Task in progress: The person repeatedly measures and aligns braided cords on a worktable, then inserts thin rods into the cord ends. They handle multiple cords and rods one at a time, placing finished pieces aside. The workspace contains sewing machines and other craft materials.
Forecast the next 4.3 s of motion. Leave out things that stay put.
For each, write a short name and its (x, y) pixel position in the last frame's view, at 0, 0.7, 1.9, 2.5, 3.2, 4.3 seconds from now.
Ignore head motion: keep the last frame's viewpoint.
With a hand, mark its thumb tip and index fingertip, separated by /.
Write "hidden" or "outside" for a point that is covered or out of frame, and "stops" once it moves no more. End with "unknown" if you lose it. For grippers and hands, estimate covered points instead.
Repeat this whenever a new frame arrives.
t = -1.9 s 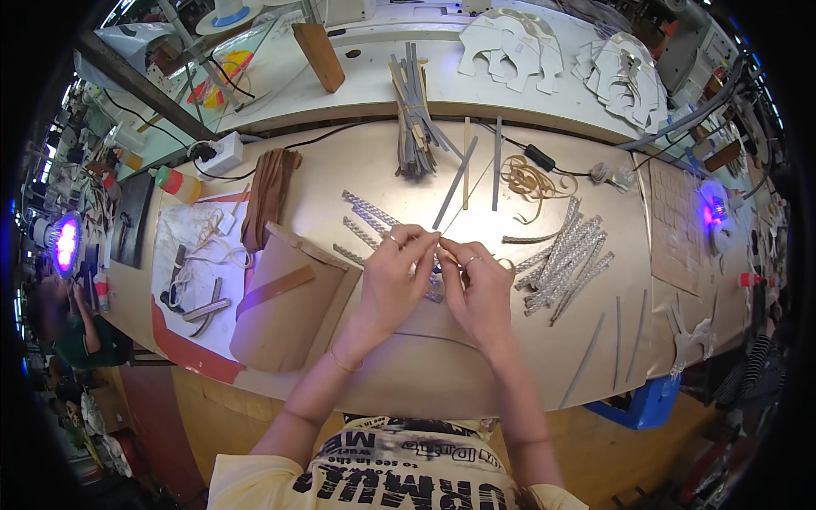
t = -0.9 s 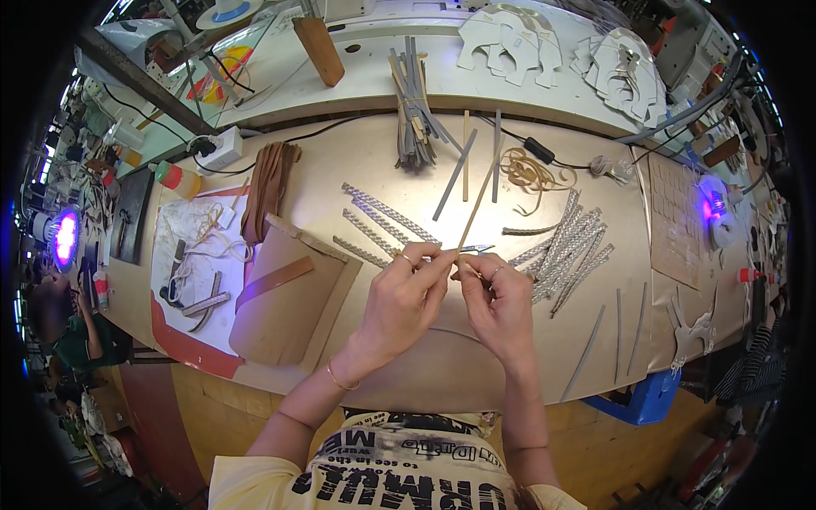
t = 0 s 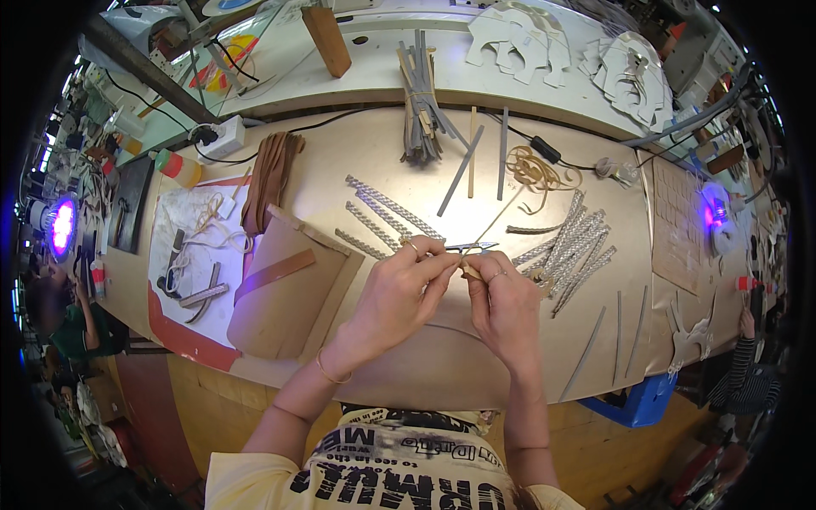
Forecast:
gray adhesive strip: (491, 224) (478, 233) (606, 357) (640, 339) (648, 336) (648, 336)
gray adhesive strip: (462, 171) (462, 171) (462, 171) (462, 171) (462, 171) (464, 234)
tan backing paper strip: (491, 224) (481, 228) (629, 277) (503, 120) (356, 253) (435, 285)
left hand: (446, 270)/(457, 254) (448, 271)/(455, 257) (614, 205)/(616, 214) (465, 121)/(489, 121) (381, 216)/(374, 238) (461, 261)/(466, 242)
right hand: (473, 273)/(468, 261) (470, 277)/(471, 264) (613, 401)/(606, 398) (634, 380)/(625, 384) (526, 258)/(535, 254) (477, 258)/(472, 252)

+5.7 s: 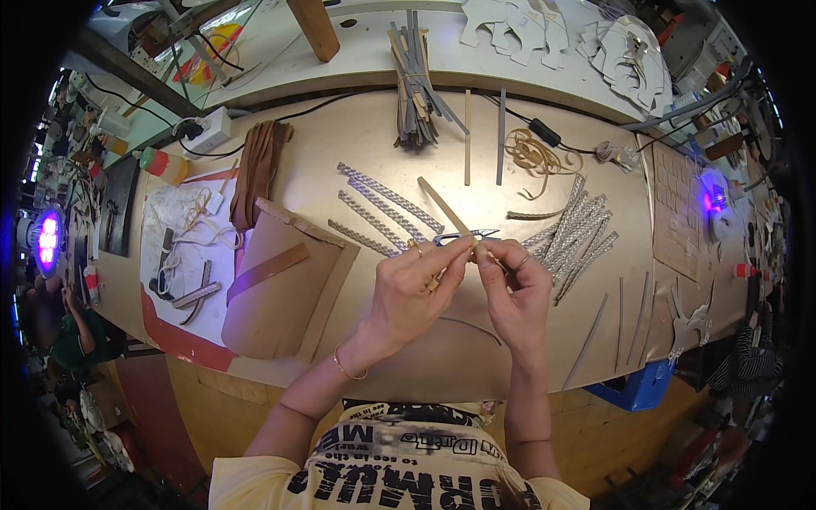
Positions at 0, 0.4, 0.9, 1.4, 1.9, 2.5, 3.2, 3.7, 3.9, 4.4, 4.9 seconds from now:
gray adhesive strip: (459, 226) (460, 221) (463, 220) (473, 222) (471, 223) (544, 219) (604, 283) (635, 207) (619, 211) (635, 218) (633, 219)
tan backing paper strip: (435, 279) (434, 278) (435, 279) (434, 274) (433, 270) hidden hidden (356, 246) (372, 253) (392, 268) (432, 334)
tan backing paper strip: (447, 210) (452, 207) (455, 207) (472, 209) (470, 210) (495, 231) (515, 252) (306, 213) (316, 215) (331, 220) (432, 334)
left hand: (459, 258)/(465, 235) (460, 255)/(466, 233) (460, 255)/(468, 231) (457, 255)/(470, 232) (460, 247)/(463, 228) (466, 214)/(472, 214) (441, 232)/(456, 230) (335, 206)/(342, 227) (350, 217)/(348, 244) (345, 220)/(368, 273) (429, 289)/(449, 299)
right hand: (477, 254)/(474, 245) (477, 254)/(472, 244) (478, 252)/(474, 242) (479, 260)/(478, 243) (476, 258)/(476, 249) (597, 298)/(598, 276) (633, 286)/(613, 284) (662, 226)/(652, 235) (647, 215)/(658, 226) (668, 214)/(668, 219) (449, 320)/(435, 306)

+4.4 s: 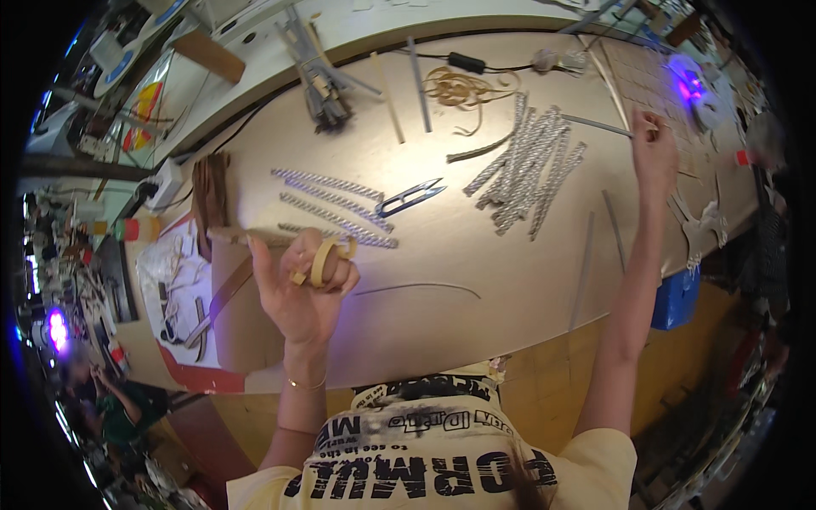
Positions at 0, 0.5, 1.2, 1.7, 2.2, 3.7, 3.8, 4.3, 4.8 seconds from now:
tan backing paper strip: (321, 260) (396, 311) hidden hidden hidden hidden hidden hidden hidden
tan backing paper strip: (249, 236) (396, 311) hidden hidden hidden hidden hidden hidden hidden
bunch of tan paper scraps: (464, 91) (464, 91) (464, 91) (449, 59) (422, 10) (435, 362) (410, 382) hidden hidden
left hand: (261, 231)/(300, 272) (391, 265)/(413, 270) (424, 231)/(460, 205) (368, 324)/(388, 302) (356, 350)/(389, 323) (400, 356)/(452, 262) (369, 351)/(436, 248) (293, 342)/(319, 233) (234, 326)/(300, 160)
right hand: (637, 111)/(641, 117) (392, 295)/(378, 285) (476, 55)/(484, 54) (439, 48)/(443, 38) (420, 4)/(420, 0) (496, 343)/(580, 238) (449, 373)/(522, 310) (324, 351)/(320, 252) (313, 351)/(298, 214)

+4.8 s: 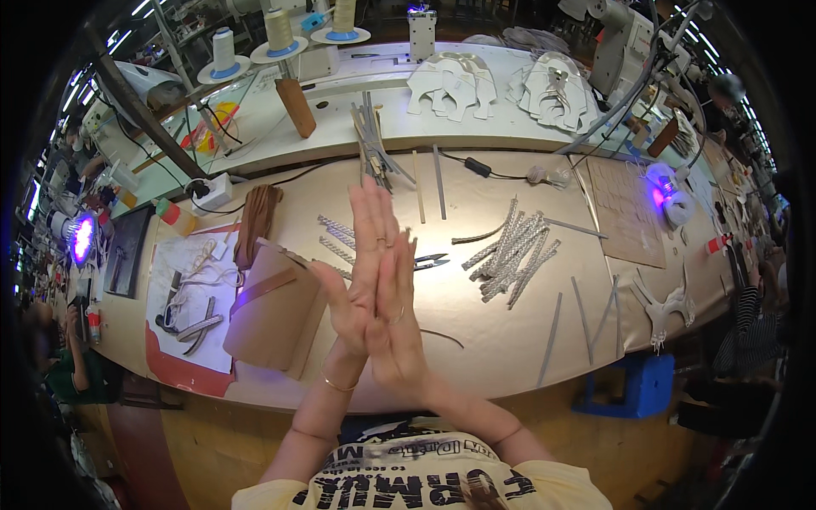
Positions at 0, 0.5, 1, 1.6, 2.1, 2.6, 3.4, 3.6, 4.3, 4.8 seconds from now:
gray adhesive strip: (431, 331) (431, 331) (431, 331) (431, 331) (415, 342) (448, 357) (508, 346) (505, 347) (482, 342) (465, 341)
bunch of tan paper scraps: hidden hidden (476, 164) (476, 172) (476, 180) stops
silver braided cord: hidden (480, 254) (480, 254) (480, 254) (480, 254) (480, 254) (480, 254) (485, 250) (397, 327) (390, 324)
left hand: (318, 269)/(379, 198) (427, 238)/(358, 174) (401, 293)/(369, 266) (387, 340)/(387, 323) (383, 353)/(387, 342) (419, 354)/(420, 345) (467, 268)/(465, 256) (475, 259)/(470, 253) (382, 329)/(381, 320) (365, 328)/(366, 326)
right hand: (368, 297)/(392, 213) (443, 244)/(430, 218) (472, 155)/(477, 180) (457, 172)/(462, 144) (486, 220)/(494, 199) (429, 361)/(423, 342) (502, 339)/(500, 353) (501, 344)/(498, 354) (443, 340)/(467, 331) (413, 342)/(423, 327)

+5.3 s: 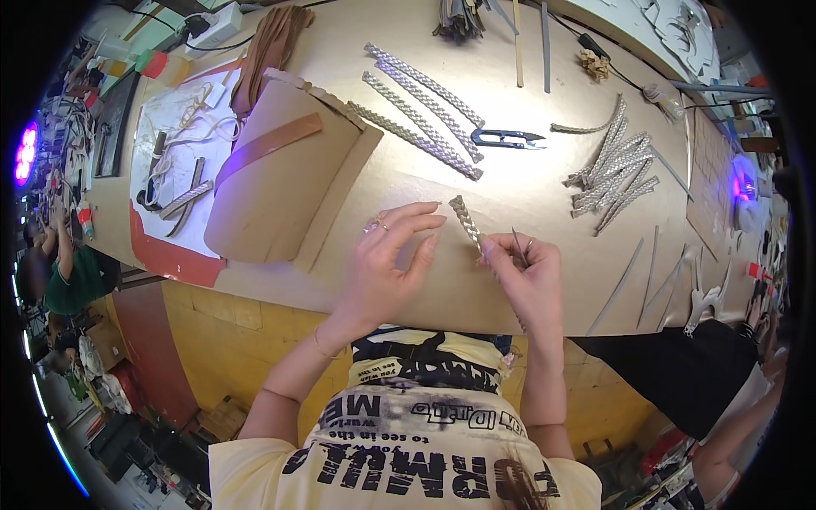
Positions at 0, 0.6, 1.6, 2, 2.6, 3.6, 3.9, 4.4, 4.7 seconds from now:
gray adhesive strip: (520, 252) (505, 238) (526, 251) (498, 230) (495, 238) (502, 247) stops
silver braided cord: (486, 252) (505, 241) (503, 229) (496, 228) (497, 232) stops
left hand: (430, 234)/(434, 215) (455, 258)/(463, 227) (452, 277)/(460, 228) (453, 276)/(460, 229) (447, 270)/(450, 234) (447, 270)/(452, 228) (443, 267)/(447, 224) stops
right hand: (485, 244)/(481, 247) (498, 235)/(508, 227) (494, 231)/(491, 238) (474, 222)/(475, 225) (474, 229)/(478, 234) (473, 232)/(481, 238) (485, 231)/(497, 240) stops

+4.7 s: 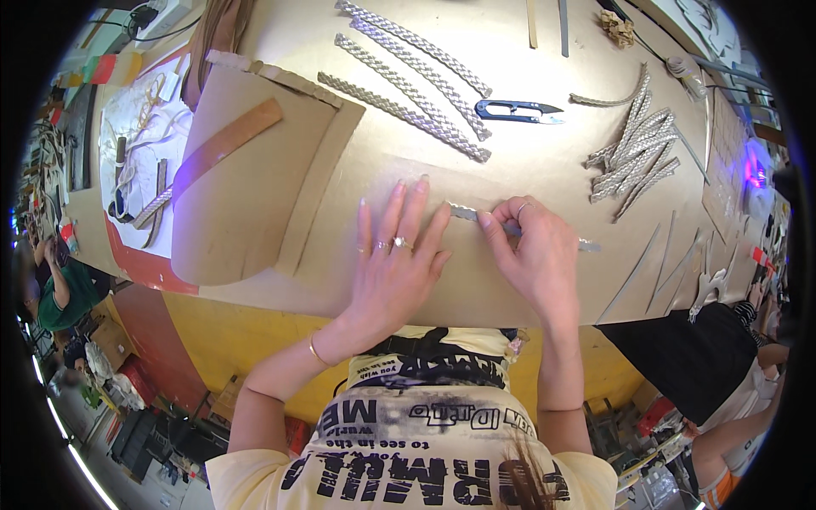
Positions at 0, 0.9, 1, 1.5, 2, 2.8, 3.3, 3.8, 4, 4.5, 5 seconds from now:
gray adhesive strip: (514, 228) (528, 234) (528, 234) (513, 228) (516, 231) (464, 226) stops
silver braided cord: (514, 223) (526, 228) (526, 228) (513, 224) (514, 225) (463, 221) (464, 223) stops
left hand: (440, 255)/(446, 209) (462, 262)/(476, 214) (466, 263)/(482, 217) (482, 269)/(497, 224) (494, 271)/(510, 227) (479, 283)/(479, 225) (478, 282)/(480, 225) (493, 284)/(504, 235) (499, 285)/(511, 235) (499, 289)/(508, 234) (501, 288)/(514, 238)
right hand: (489, 217)/(500, 222) (524, 229)/(529, 237) (524, 229)/(529, 237) (544, 236)/(553, 244) (550, 238)/(554, 245) (509, 237)/(520, 242) (536, 250)/(540, 254) (535, 245)/(538, 251) stops

